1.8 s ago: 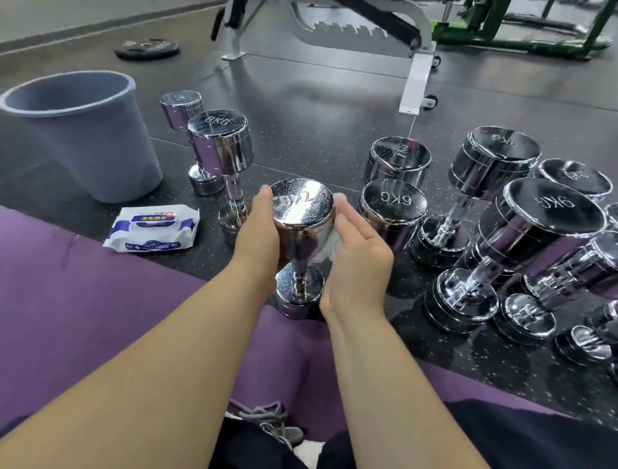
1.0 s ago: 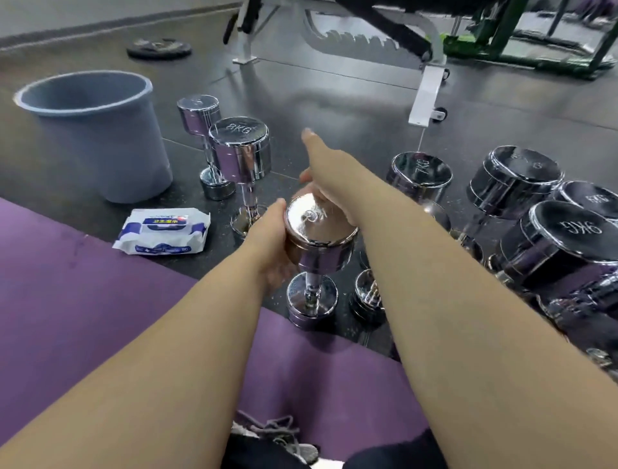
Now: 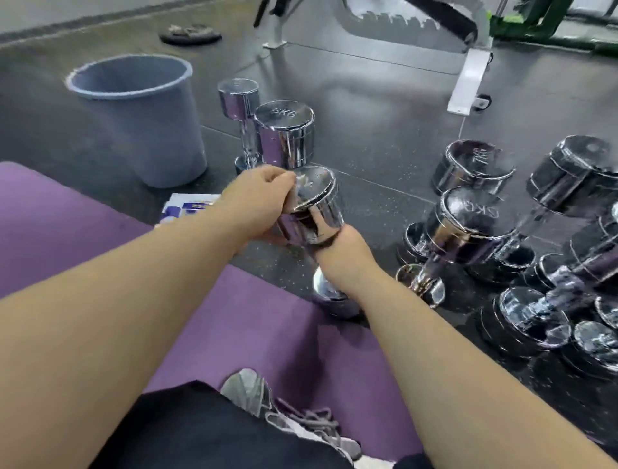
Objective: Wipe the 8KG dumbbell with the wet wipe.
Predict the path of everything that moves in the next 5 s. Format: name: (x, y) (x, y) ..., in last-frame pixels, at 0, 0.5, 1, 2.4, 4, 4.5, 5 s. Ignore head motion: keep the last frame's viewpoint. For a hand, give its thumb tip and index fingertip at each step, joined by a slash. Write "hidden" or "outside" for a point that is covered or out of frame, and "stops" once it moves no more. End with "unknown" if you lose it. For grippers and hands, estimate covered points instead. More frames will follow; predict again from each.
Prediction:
chrome 7KG dumbbell: (317, 237) (249, 265) (219, 263) (277, 267) hidden hidden (264, 259)
white wet wipe: (289, 268) (239, 264) (277, 271) (281, 259) hidden hidden (236, 271)
left hand: (304, 168)/(306, 190) (208, 250)/(203, 271) (266, 271)/(270, 270) (276, 252)/(280, 263) unknown
right hand: (315, 242)/(308, 220) (248, 269)/(245, 259) (274, 268)/(287, 262) (314, 239)/(312, 259) unknown

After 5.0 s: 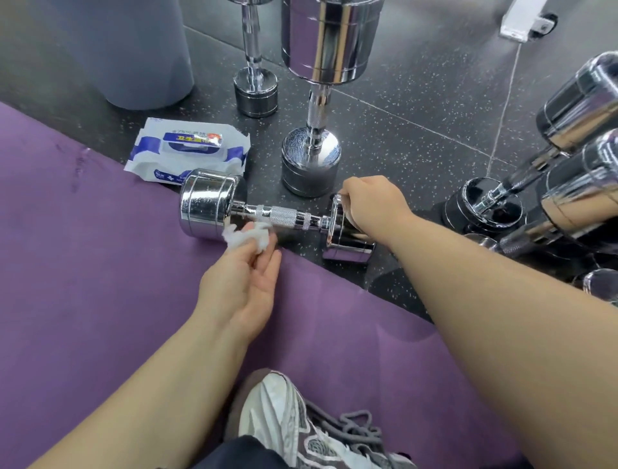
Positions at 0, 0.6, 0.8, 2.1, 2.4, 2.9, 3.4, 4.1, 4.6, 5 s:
chrome 7KG dumbbell: (276, 217) (341, 223) (339, 209) (299, 218) (293, 214) (476, 180) (444, 188) (444, 188) (416, 174) (404, 195)
white wet wipe: (246, 236) (372, 206) (346, 237) (352, 310) (342, 311) (345, 369) (345, 369) outside (497, 22) (491, 16)
left hand: (262, 238)/(258, 218) (326, 203)/(346, 176) (336, 223)/(336, 202) (372, 207)/(343, 234) (367, 189)/(335, 216) (418, 89)/(479, 114) (366, 197)/(371, 220) (548, 69)/(551, 85) (379, 108)/(409, 79) (358, 106)/(391, 94)
right hand: (348, 186)/(345, 203) (385, 196)/(371, 184) (346, 226)/(335, 238) (365, 229)/(334, 244) (364, 225)/(354, 226) (483, 98)/(490, 66) (418, 247)/(413, 249) (601, 67)/outside (452, 89)/(412, 94) (426, 128)/(399, 57)

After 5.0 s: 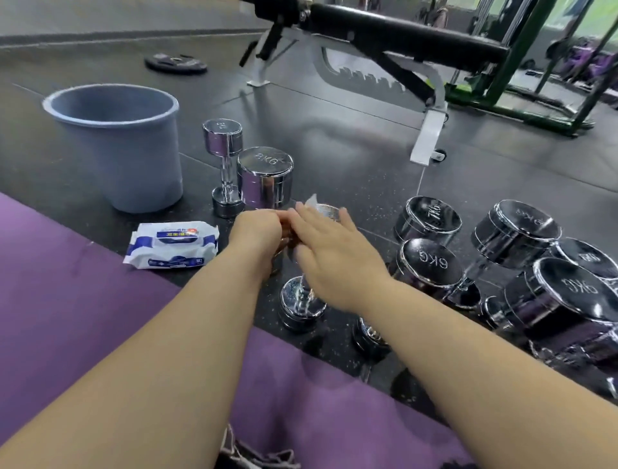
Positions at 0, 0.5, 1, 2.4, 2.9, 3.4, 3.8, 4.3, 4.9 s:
chrome 7KG dumbbell: (305, 276) (310, 269) (311, 267) (313, 264) (312, 266) (322, 261) (325, 270) stops
white wet wipe: (312, 202) (331, 196) hidden (321, 201) (286, 213) (307, 249) (304, 260) (342, 294) (323, 275)
left hand: (278, 224)/(296, 219) (273, 234)/(301, 223) (275, 234)/(303, 222) (305, 200)/(298, 227) (296, 215)/(291, 228) (295, 254)/(312, 253) (289, 254)/(291, 254) (328, 278)/(328, 279) (307, 276)/(309, 269)
right hand: (303, 241)/(291, 206) (319, 227)/(313, 198) (341, 204)/(335, 198) (366, 150)/(333, 174) (338, 205)/(321, 214) (345, 206)/(324, 223) (370, 254)/(344, 251) (346, 273)/(339, 268) (317, 281)/(323, 283)

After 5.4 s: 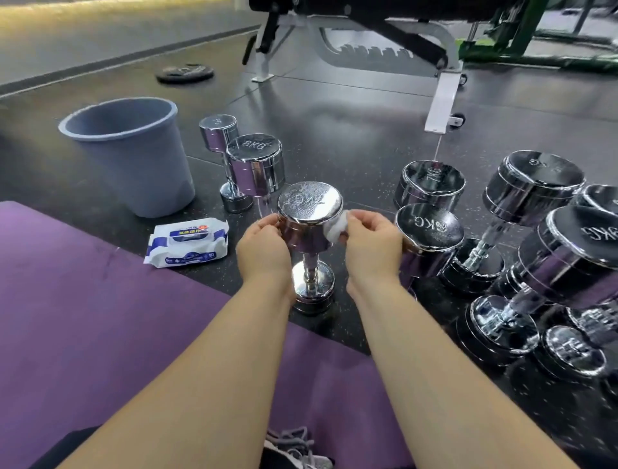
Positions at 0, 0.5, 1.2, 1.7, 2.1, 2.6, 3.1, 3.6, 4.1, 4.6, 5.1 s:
chrome 7KG dumbbell: (311, 248) (307, 240) (312, 245) (355, 194) (352, 190) (356, 182) stops
chrome 8KG dumbbell: (261, 193) (261, 193) (261, 193) (261, 193) (261, 193) (256, 192) (277, 229) (297, 245) (286, 243) (266, 225) (262, 231)
white wet wipe: (336, 227) (286, 239) hidden hidden (388, 136) hidden hidden hidden hidden (258, 175) (266, 178)
left hand: (274, 243)/(282, 213) (288, 242)/(285, 232) (306, 186)/(314, 200) (349, 154)/(353, 159) unknown
right hand: (344, 225)/(341, 219) (303, 250)/(313, 243) (315, 188)/(310, 205) (370, 150)/(370, 148) (353, 151)/(345, 163) (243, 136)/(263, 151) (275, 191)/(284, 193) (291, 178)/(296, 210) (275, 172)/(295, 201) (273, 164)/(277, 164) (274, 172)/(264, 167)

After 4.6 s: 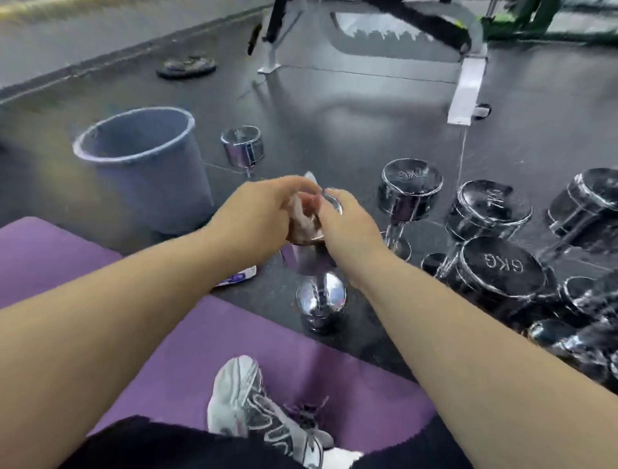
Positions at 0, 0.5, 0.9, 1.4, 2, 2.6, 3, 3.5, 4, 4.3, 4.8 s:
white wet wipe: (303, 208) (316, 215) (298, 205) (319, 204) (344, 257) (346, 206) (327, 204) (305, 202) (296, 205) (290, 201) (290, 251)
left hand: (281, 206)/(320, 188) (303, 227)/(310, 209) (277, 220)/(304, 196) (275, 214)/(301, 200) (287, 217)/(299, 196) (284, 212)/(300, 199) (227, 235)/(251, 238) (323, 196)/(325, 177) (299, 218)/(310, 225) (295, 206)/(305, 234) (294, 245)/(295, 258)
right hand: (319, 196)/(319, 191) (323, 206)/(312, 200) (301, 214)/(296, 185) (323, 211)/(325, 193) (334, 261)/(356, 235) (335, 141)/(306, 202) (246, 215)/(280, 238) (262, 138)/(280, 188) (353, 201)/(328, 209) (355, 205)/(336, 205) (343, 226)/(329, 234)

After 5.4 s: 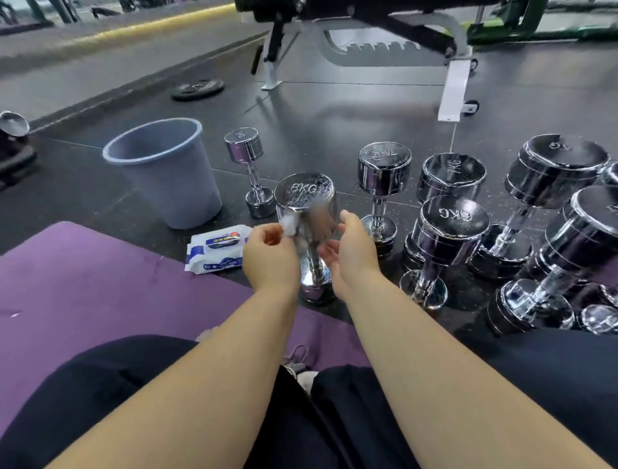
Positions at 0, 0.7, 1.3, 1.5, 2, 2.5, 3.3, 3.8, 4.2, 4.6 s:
white wet wipe: (290, 223) (316, 218) (319, 250) (313, 251) (281, 237) (339, 223) (297, 249) (305, 247) (311, 259) hidden
left hand: (289, 218)/(288, 224) (301, 236)/(298, 233) (298, 240)/(303, 234) (305, 249)/(305, 241) (283, 213)/(296, 210) (288, 213)/(294, 214) (285, 235)/(303, 236) (286, 212)/(294, 211) (310, 253)/(314, 245) (301, 247)/(298, 237)
right hand: (337, 214)/(327, 225) (319, 223)/(323, 211) (329, 244)/(322, 222) (321, 251)/(325, 226) (341, 196)/(314, 204) (337, 207)/(328, 215) (311, 257)/(300, 222) (341, 255)/(340, 237) (314, 255)/(313, 243) (315, 237)/(309, 236)

